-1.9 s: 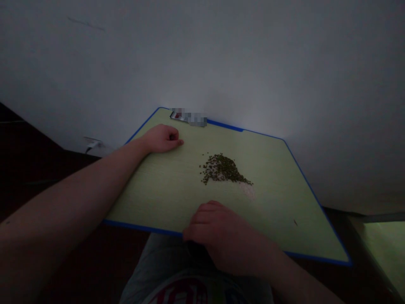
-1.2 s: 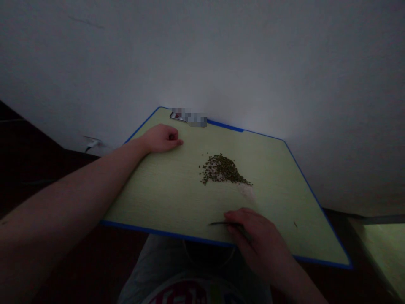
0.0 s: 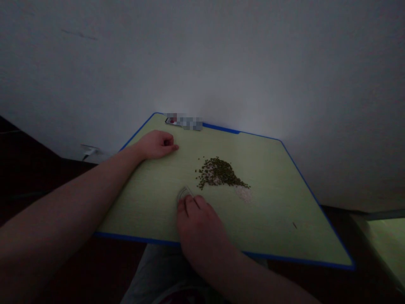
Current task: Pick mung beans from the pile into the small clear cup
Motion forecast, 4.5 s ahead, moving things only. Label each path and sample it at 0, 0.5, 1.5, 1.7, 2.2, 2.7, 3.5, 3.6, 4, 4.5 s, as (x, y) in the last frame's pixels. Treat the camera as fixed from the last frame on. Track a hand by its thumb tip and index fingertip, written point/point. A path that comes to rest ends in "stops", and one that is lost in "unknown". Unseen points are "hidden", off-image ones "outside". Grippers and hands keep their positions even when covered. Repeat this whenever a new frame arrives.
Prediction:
clear plastic protractor: (186, 196) (186, 175) (212, 201) (209, 207) (237, 208) (232, 204) (221, 225) (220, 228) (222, 236) (225, 240)
a few green mung beans: hidden hidden (222, 202) (223, 203) (223, 203) (221, 206) (216, 235) (216, 239) (214, 246) hidden
right hand: (184, 215)/(179, 200) (172, 188)/(170, 192) (219, 221)/(206, 204) (222, 232)/(205, 214) (253, 220)/(241, 211) (244, 207)/(234, 204) (232, 220)/(217, 209) (233, 223)/(218, 212) (235, 232)/(221, 221) (239, 239)/(226, 227)

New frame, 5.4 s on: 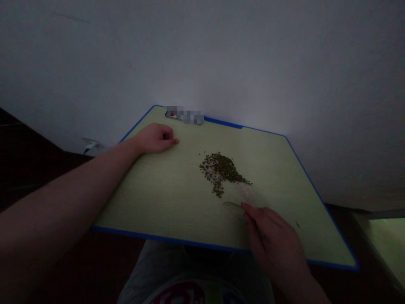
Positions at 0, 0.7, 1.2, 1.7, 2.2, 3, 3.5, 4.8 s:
clear plastic protractor: (236, 210) (214, 206) (220, 208) (228, 209) (226, 209) (238, 203) (224, 208) (234, 203)
right hand: (249, 218)/(239, 206) (221, 234)/(208, 211) (227, 238)/(213, 213) (239, 235)/(223, 214) (237, 236)/(220, 216) (247, 223)/(234, 206) (239, 228)/(223, 214) (241, 222)/(229, 206)

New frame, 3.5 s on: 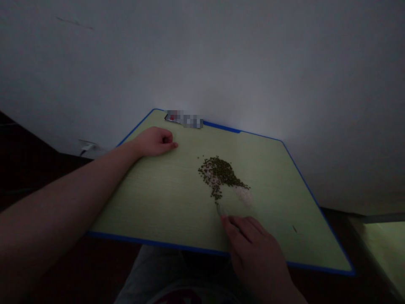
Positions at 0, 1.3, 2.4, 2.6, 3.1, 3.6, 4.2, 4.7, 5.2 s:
clear plastic protractor: (223, 213) (232, 207) (221, 212) (222, 211) (231, 210) (229, 210) (228, 205) (222, 211) (224, 213)
right hand: (238, 233)/(222, 218) (239, 227)/(227, 210) (237, 228)/(222, 215) (235, 226)/(222, 213) (243, 228)/(231, 214) (243, 227)/(230, 214) (240, 221)/(228, 209) (238, 226)/(222, 215) (238, 226)/(223, 216)

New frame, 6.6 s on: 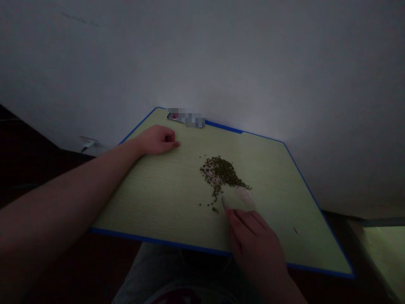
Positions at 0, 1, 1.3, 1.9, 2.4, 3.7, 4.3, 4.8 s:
clear plastic protractor: (227, 206) (220, 207) (227, 202) (235, 204) (231, 199) (230, 207) (228, 206) (223, 209)
right hand: (236, 222)/(225, 211) (230, 224)/(219, 209) (235, 220)/(224, 206) (241, 220)/(232, 207) (239, 211)/(231, 200) (242, 220)/(229, 210) (241, 221)/(228, 211) (236, 223)/(223, 212)

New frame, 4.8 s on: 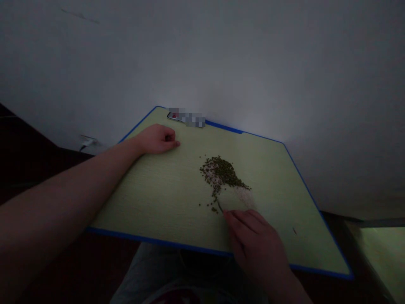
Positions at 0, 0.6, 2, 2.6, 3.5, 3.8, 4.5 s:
clear plastic protractor: (222, 209) (234, 202) (230, 204) (226, 208) stops
right hand: (235, 224)/(223, 213) (242, 217)/(232, 205) (238, 218)/(229, 206) (239, 225)/(227, 211) (238, 219)/(225, 207) (237, 218)/(223, 208) (237, 217)/(221, 207)

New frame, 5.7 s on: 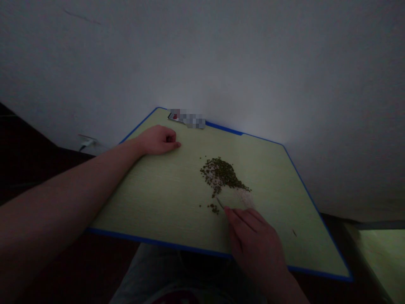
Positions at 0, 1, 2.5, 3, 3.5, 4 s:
clear plastic protractor: (223, 208) (230, 202) (226, 206) (217, 213) (210, 223) (215, 238)
small bunch of green mung beans: (214, 209) (214, 209) (214, 209) (210, 221) (207, 234) (207, 249)
right hand: (235, 222)/(222, 210) (237, 216)/(229, 203) (238, 205)/(229, 197) (229, 208)/(218, 201) (221, 215)/(208, 210) (228, 232)/(215, 224)

